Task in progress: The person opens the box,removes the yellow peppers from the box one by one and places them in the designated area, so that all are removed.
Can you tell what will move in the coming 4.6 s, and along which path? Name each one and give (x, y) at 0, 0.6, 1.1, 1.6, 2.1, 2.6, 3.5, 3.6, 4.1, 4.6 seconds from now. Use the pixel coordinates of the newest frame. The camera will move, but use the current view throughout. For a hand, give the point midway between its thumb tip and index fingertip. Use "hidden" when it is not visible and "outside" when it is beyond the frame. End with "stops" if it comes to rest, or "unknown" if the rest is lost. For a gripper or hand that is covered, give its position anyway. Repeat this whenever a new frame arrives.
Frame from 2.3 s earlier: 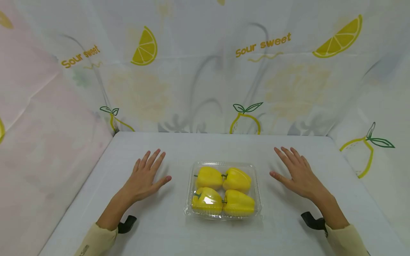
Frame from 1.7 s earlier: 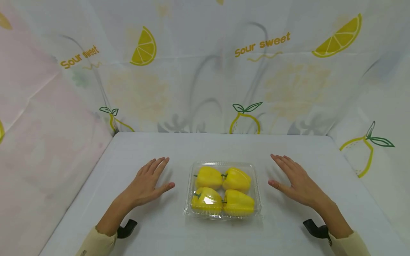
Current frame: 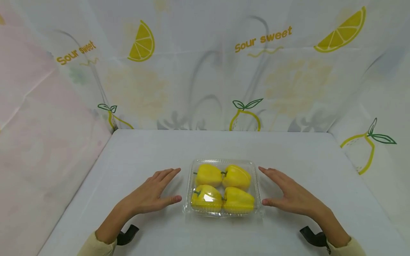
left hand: (176, 184) (178, 188) (181, 194) (182, 197) (183, 198) (184, 197) (183, 196) (183, 196) (181, 201) (182, 201)
right hand: (258, 186) (257, 191) (256, 194) stops

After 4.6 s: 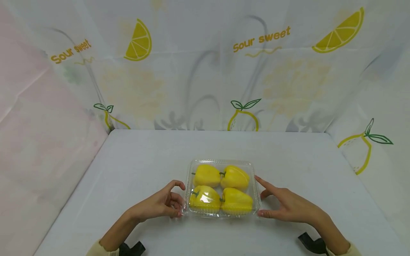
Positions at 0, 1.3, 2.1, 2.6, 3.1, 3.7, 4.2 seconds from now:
right hand: (254, 195) (254, 194) (258, 210) (259, 220) (257, 220) (257, 221) (258, 217)

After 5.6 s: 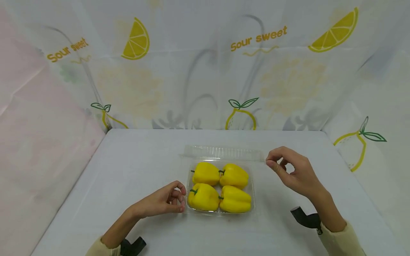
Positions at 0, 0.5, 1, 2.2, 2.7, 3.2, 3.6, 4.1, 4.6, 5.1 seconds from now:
clear plastic clamshell box: (220, 181) (221, 175) stops
right hand: (265, 164) (260, 143) (252, 137) (242, 150) (242, 151) (245, 154) (246, 160) (243, 172) (239, 184) (235, 193)

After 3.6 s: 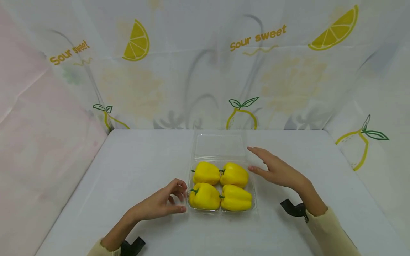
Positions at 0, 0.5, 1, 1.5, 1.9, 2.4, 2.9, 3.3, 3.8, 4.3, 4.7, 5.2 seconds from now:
yellow bell pepper: (236, 198) (236, 198) (236, 198) (236, 198) (236, 198) (236, 198) (236, 197) (236, 197) (236, 197) (237, 196) (237, 195) (242, 185)
right hand: (246, 160) (243, 172) (239, 183) (235, 192) (231, 197) (229, 200) (228, 199) (229, 199) (229, 198) (231, 196) (233, 194) (240, 185)

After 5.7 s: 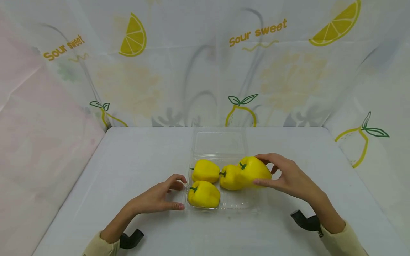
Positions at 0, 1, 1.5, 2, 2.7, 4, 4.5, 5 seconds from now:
yellow bell pepper: (254, 172) (267, 162) (268, 159) (265, 162) (266, 167) stops
right hand: (252, 172) (266, 159) (266, 156) (266, 159) (267, 163) (257, 163) (245, 170) (236, 174)

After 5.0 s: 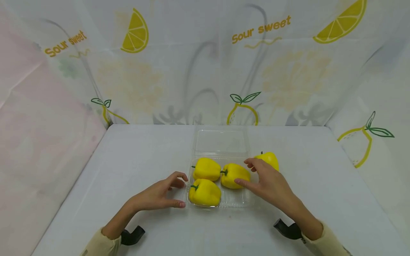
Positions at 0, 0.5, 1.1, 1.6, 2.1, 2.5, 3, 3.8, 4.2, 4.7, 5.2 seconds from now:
right hand: (237, 173) (227, 177) (217, 184) (213, 187) (207, 191) (204, 192) (201, 194) unknown

